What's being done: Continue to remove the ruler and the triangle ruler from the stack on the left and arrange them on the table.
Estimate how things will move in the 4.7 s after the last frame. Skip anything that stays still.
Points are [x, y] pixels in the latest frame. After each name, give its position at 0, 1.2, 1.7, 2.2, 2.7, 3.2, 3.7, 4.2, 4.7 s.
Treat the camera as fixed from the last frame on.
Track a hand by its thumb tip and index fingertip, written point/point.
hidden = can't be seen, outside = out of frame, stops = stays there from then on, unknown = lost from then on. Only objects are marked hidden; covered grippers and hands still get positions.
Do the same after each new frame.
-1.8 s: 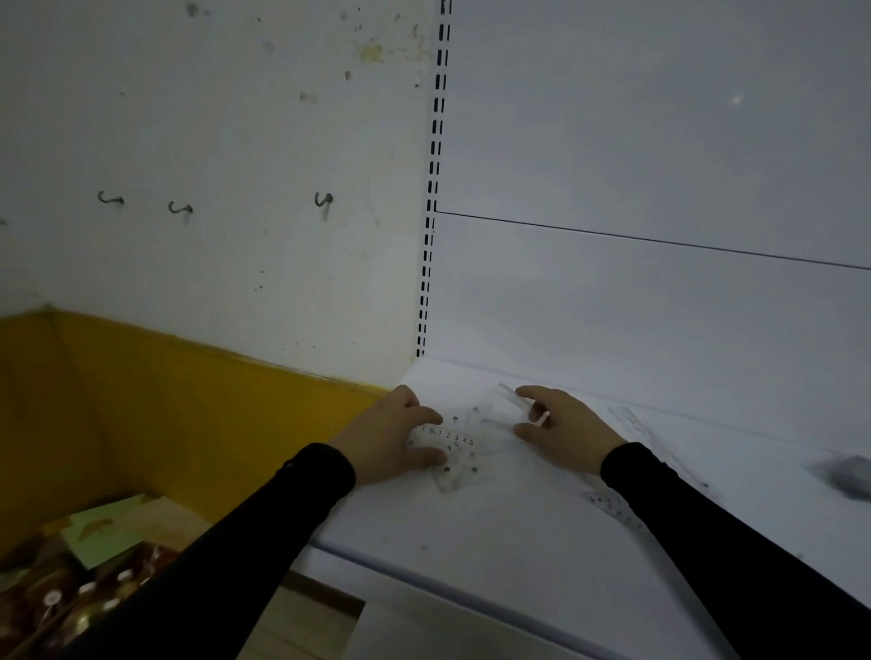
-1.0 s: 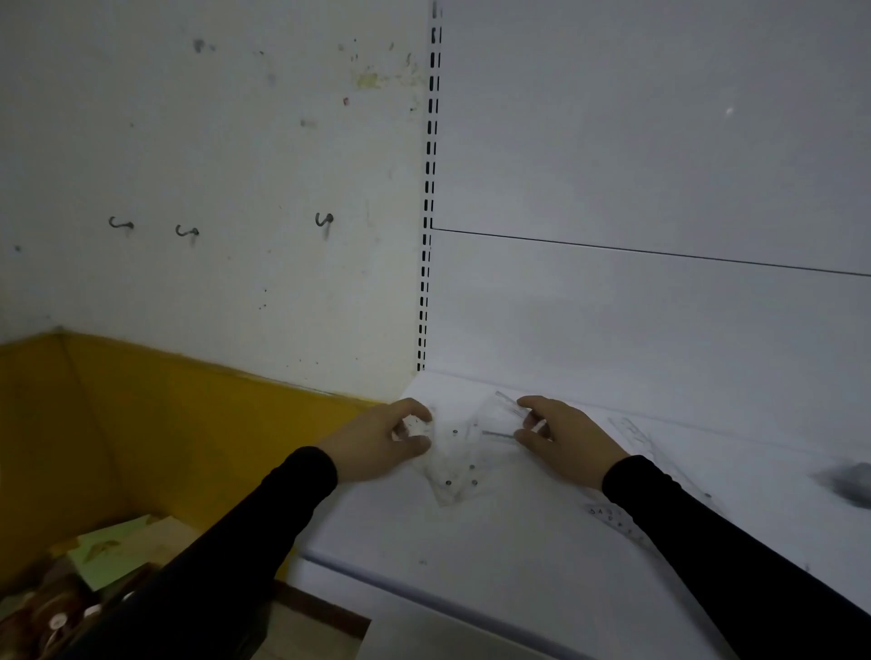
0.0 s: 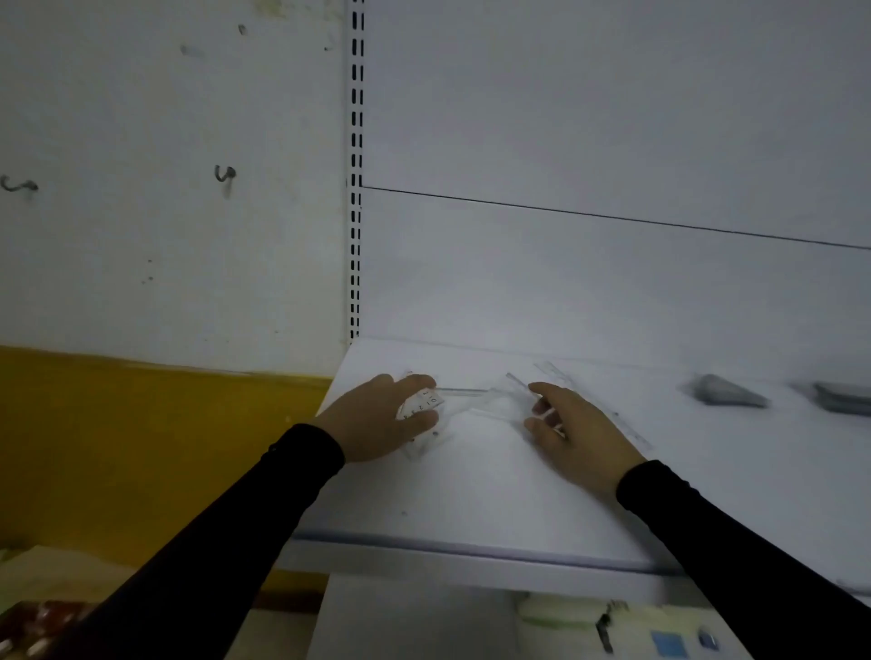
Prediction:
small set square with black markings: [422, 406] [744, 404] [697, 374] [715, 376] [703, 381] [693, 387] [738, 386] [723, 387] [723, 387]
clear plastic set square: [509, 399] outside outside outside outside outside outside outside outside
left hand: [436, 407]/[434, 372] [816, 431]/[769, 382] [760, 393]/[715, 364] [787, 390]/[753, 380] [776, 375]/[715, 365] [751, 398]/[712, 397] [830, 388]/[748, 362] outside outside
right hand: [527, 419]/[527, 385] outside [865, 406]/[854, 375] outside/[861, 370] outside/[870, 376] [861, 393]/[846, 373] outside outside outside

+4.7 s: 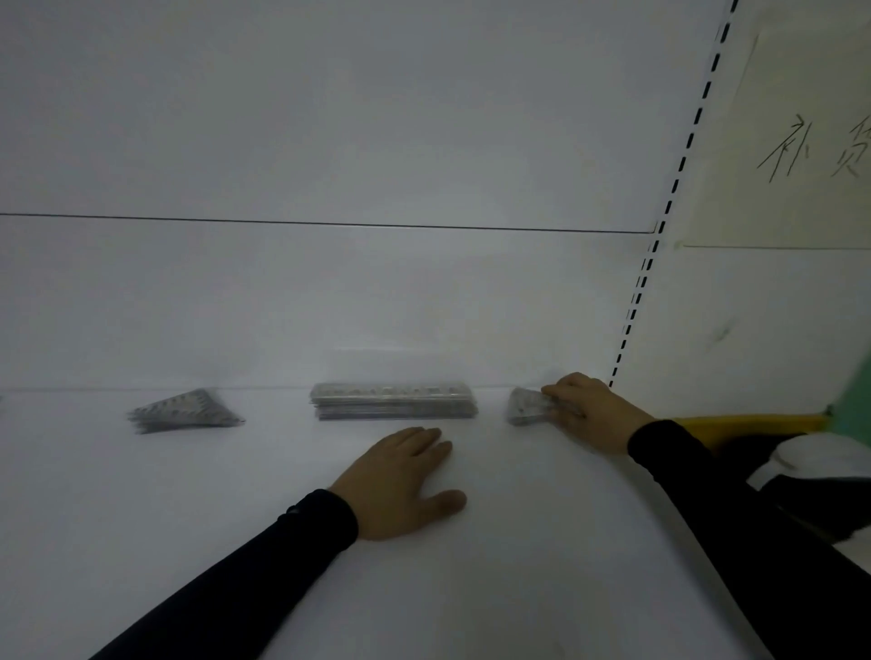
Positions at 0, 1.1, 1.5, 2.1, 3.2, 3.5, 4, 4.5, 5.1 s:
clear plastic set square: [533, 403] [516, 408] hidden hidden hidden hidden hidden hidden hidden
left hand: [461, 497]/[450, 430] [59, 503]/[45, 444] outside outside outside outside outside outside outside
right hand: [553, 412]/[544, 391] [239, 428]/[239, 371] outside outside outside outside outside outside outside

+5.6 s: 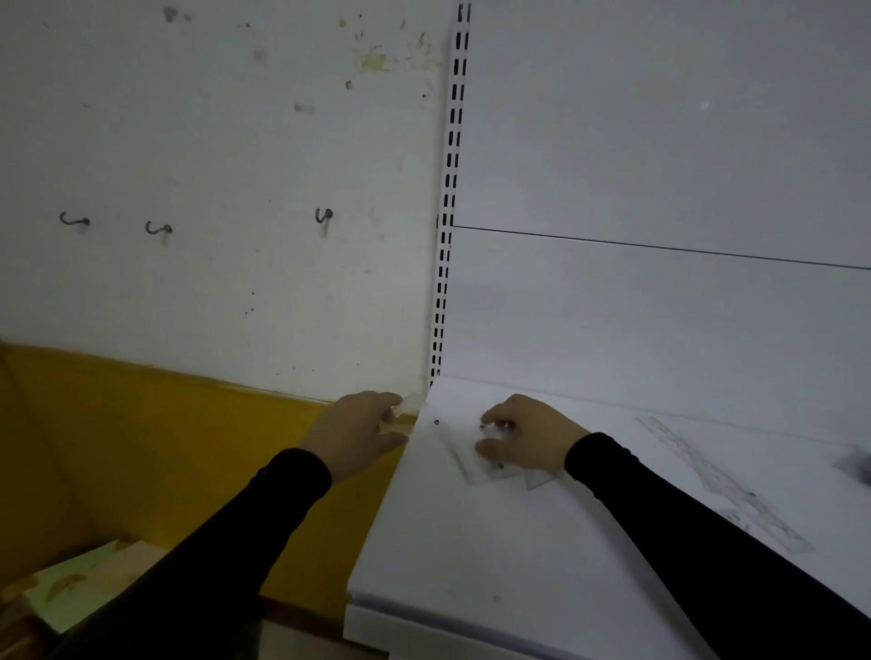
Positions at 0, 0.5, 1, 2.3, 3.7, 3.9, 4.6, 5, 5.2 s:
clear plastic set square with a dot: [415, 412] [398, 425] [412, 426] [406, 411] outside outside outside outside outside
clear plastic set square with a dot: [483, 453] [474, 446] [478, 446] [491, 419] outside outside outside outside outside
left hand: [408, 425]/[403, 390] [394, 432]/[388, 396] [406, 437]/[402, 400] [401, 423]/[400, 387] outside outside outside outside outside
right hand: [477, 444]/[481, 422] [486, 433]/[485, 422] [490, 445]/[501, 430] [518, 408]/[505, 385] outside outside outside outside outside

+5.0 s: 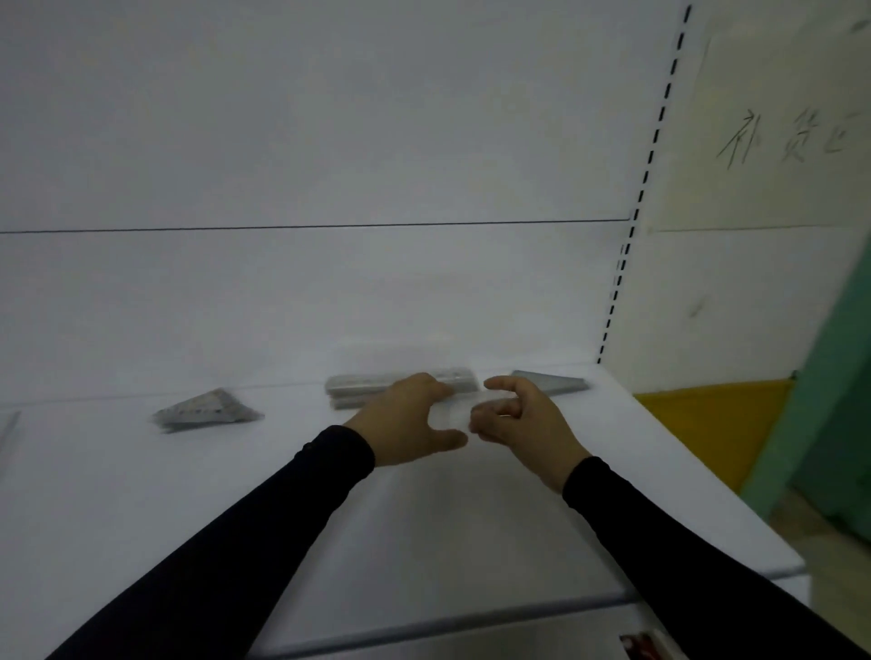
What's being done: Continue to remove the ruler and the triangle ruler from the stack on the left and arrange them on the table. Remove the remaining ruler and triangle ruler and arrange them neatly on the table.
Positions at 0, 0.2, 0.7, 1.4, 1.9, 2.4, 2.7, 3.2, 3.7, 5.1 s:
clear plastic set square with a dot: [450, 410] [513, 405] [549, 370] [545, 382] [545, 382] hidden hidden hidden hidden hidden
clear plastic set square with a dot: [474, 416] [529, 404] [548, 371] [545, 382] [545, 382] hidden hidden hidden hidden hidden
left hand: [474, 435]/[462, 390] [516, 422]/[503, 382] [537, 385]/[524, 362] [477, 367]/[452, 337] [153, 480]/[126, 442] outside outside outside outside outside
right hand: [473, 413]/[484, 385] [536, 398]/[540, 378] [614, 451]/[620, 410] [566, 410]/[576, 365] [344, 438]/[349, 374] outside outside outside outside outside

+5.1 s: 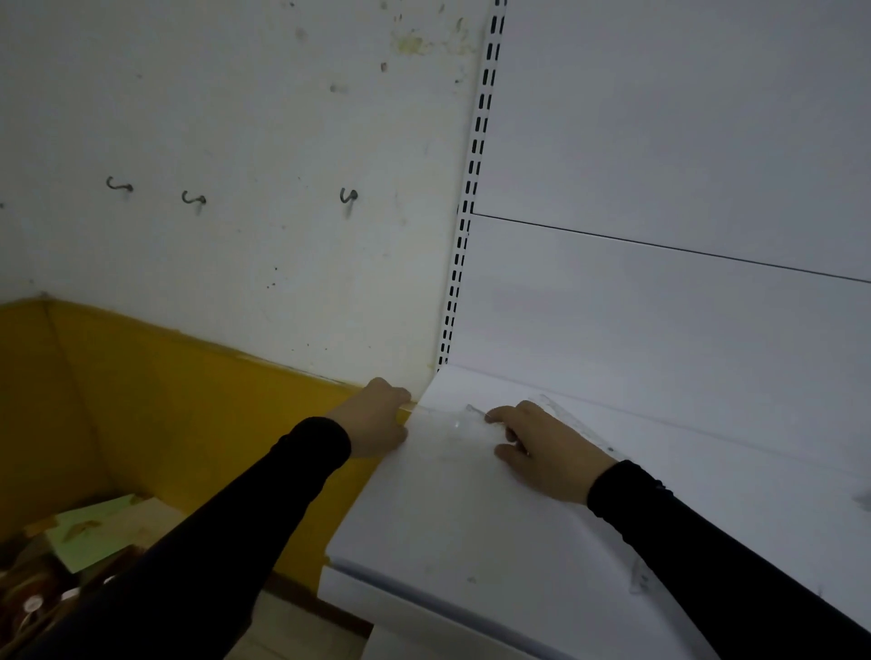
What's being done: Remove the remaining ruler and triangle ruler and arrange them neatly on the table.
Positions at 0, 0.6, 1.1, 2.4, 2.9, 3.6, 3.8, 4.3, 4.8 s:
clear plastic set square with a dot: [433, 416] [465, 406] [658, 467] outside outside outside outside outside outside
clear set square with a dark edge: [483, 430] [544, 434] [810, 537] outside outside outside hidden hidden hidden
left hand: [407, 425]/[407, 402] [456, 414]/[443, 370] [653, 488]/[635, 424] outside outside outside outside outside outside
right hand: [495, 442]/[482, 417] [559, 462]/[569, 420] [831, 587]/[852, 532] outside outside outside outside outside outside

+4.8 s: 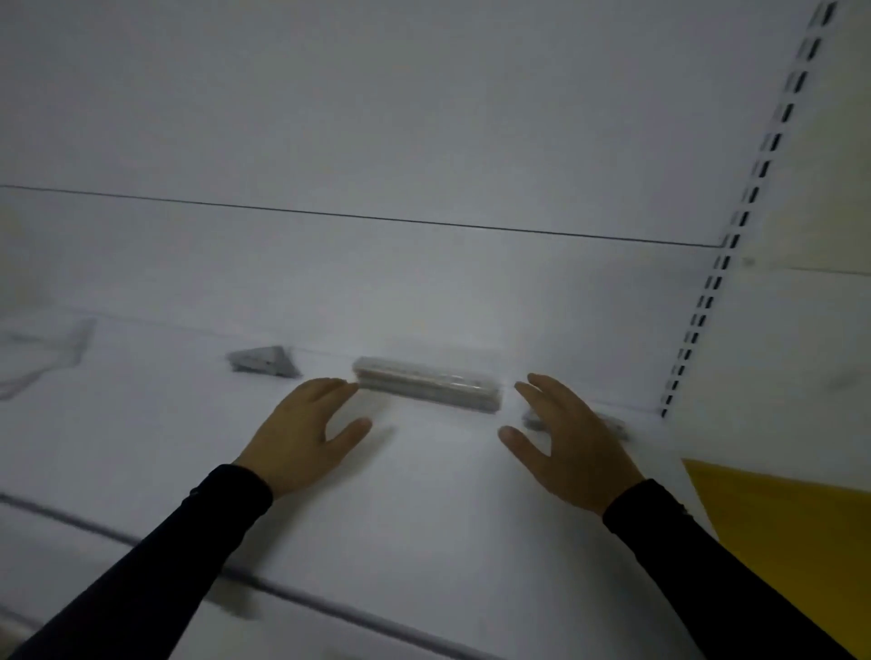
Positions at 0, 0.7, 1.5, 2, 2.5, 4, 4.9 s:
clear plastic set square with a dot: hidden hidden [34, 333] [34, 333] [12, 328] outside outside
left hand: [372, 422]/[359, 381] outside outside outside outside outside outside
right hand: [501, 427]/[516, 387] [11, 458]/[82, 389] outside/[31, 326] [52, 339]/[88, 343] [34, 330]/[57, 317] [17, 325]/[34, 301] [5, 357]/[33, 342]

